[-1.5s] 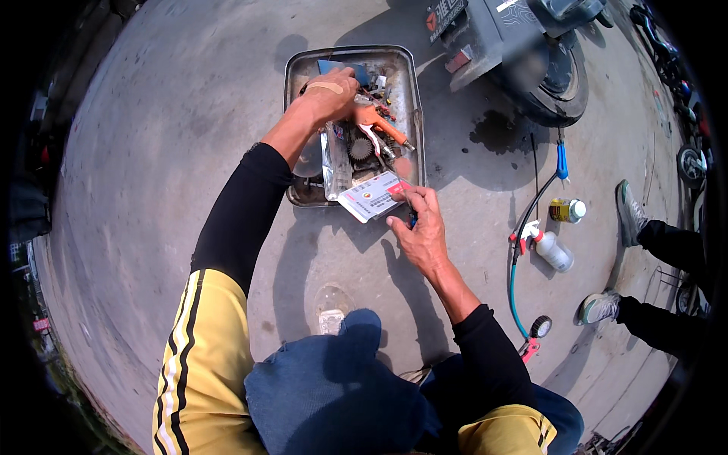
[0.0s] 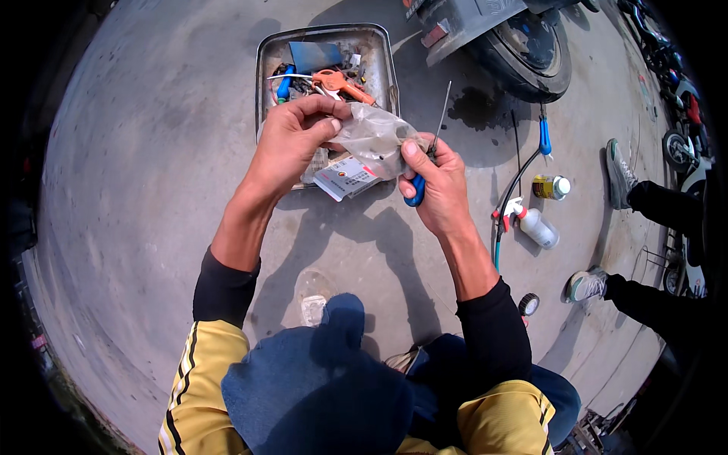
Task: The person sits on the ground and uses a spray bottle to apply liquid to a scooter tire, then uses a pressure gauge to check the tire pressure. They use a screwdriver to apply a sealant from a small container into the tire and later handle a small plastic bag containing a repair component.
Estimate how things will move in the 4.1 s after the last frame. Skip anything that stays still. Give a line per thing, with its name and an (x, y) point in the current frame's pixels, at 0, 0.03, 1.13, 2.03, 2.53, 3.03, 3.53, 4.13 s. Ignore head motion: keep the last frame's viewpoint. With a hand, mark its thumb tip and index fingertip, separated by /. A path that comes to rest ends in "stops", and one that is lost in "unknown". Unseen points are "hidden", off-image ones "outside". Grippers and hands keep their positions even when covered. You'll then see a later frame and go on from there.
blue-handled tire plug needle tool: (428, 162) (427, 163) (420, 146) (420, 141) (502, 214) (508, 231) (493, 238) (490, 243)
small clear plastic bag: (375, 139) (376, 140) (374, 150) (351, 98) stops
black rubber tire plug strip: hidden hidden hidden (366, 158) (457, 213) (470, 226) (462, 231) (463, 230)
left hand: (343, 120)/(348, 115) (345, 125)/(351, 117) (365, 158)/(375, 137) (348, 149)/(357, 141) (451, 212)/(448, 199) (458, 233)/(458, 223) (449, 236)/(455, 224) (453, 236)/(455, 224)
right hand: (411, 142)/(403, 144) (410, 142)/(403, 144) (385, 141)/(387, 149) (391, 146)/(393, 151) (470, 218)/(472, 207) (478, 231)/(477, 224) (470, 238)/(477, 233) (468, 239)/(476, 231)

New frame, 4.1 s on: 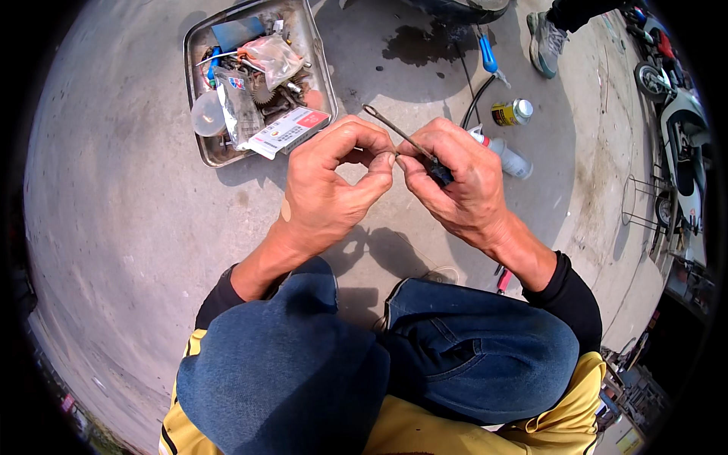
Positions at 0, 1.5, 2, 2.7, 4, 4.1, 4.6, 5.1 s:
blue-handled tire plug needle tool: (431, 163) (453, 149) (455, 151) (456, 154) (465, 154) stops
black rubber tire plug strip: (396, 154) (402, 148) (404, 152) (408, 161) (408, 158) (408, 159) (415, 149) (407, 151)
left hand: (386, 162)/(384, 148) (391, 155)/(392, 143) (397, 163)/(393, 148) (397, 171)/(397, 155) (389, 157)/(393, 153) (385, 154)/(391, 150) (402, 153)/(405, 136) (382, 153)/(385, 150)
right hand: (405, 163)/(411, 152) (411, 146)/(409, 144) (410, 155)/(411, 150) (416, 165)/(425, 162) (419, 157)/(424, 157) (423, 152)/(426, 154) (423, 148)/(427, 150) (429, 144)/(431, 145)

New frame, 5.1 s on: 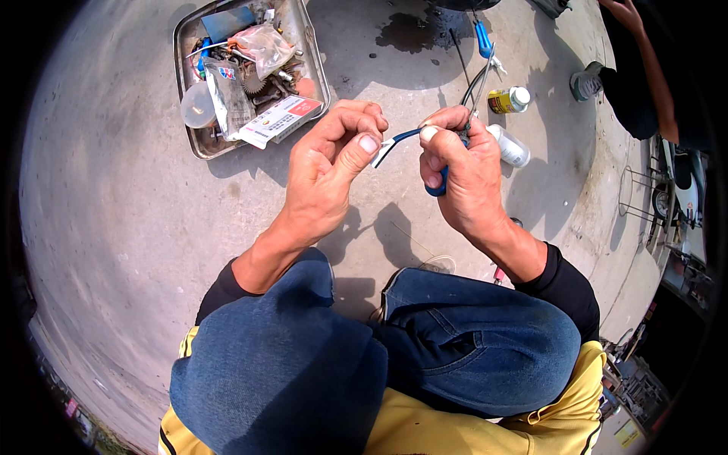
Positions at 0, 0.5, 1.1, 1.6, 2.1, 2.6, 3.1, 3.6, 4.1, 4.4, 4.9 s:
blue-handled tire plug needle tool: (461, 139) (469, 139) (432, 163) (408, 173) (396, 175) (394, 176) (389, 182) (388, 169) (383, 172) (382, 183) (379, 195)
black rubber tire plug strip: (402, 136) (425, 130) (396, 167) (357, 148) (361, 134) (357, 136) (354, 136) (356, 135) (358, 141) (369, 151) (383, 165)
white backing film scrap: (382, 152) (343, 181) (376, 201) (376, 201) (376, 201) (376, 201) (376, 201) (376, 201) (376, 201) (376, 201) hidden
left hand: (375, 139)/(379, 136) (339, 160)/(338, 161) (380, 177)/(376, 157) (360, 142)/(357, 132) (358, 141)/(356, 135) (357, 140)/(355, 141) (351, 138)/(351, 137) (353, 138)/(355, 135) (356, 143)/(357, 138) (365, 151)/(364, 147) (376, 165)/(375, 160)
right hand: (425, 130)/(426, 130) (453, 117)/(456, 120) (405, 164)/(406, 165) (405, 159)/(386, 178) (392, 176)/(379, 187) (390, 181)/(379, 181) (384, 188)/(373, 197) (389, 181)/(382, 168) (384, 187)/(378, 171) (381, 189)/(377, 176) (390, 166)/(393, 160)

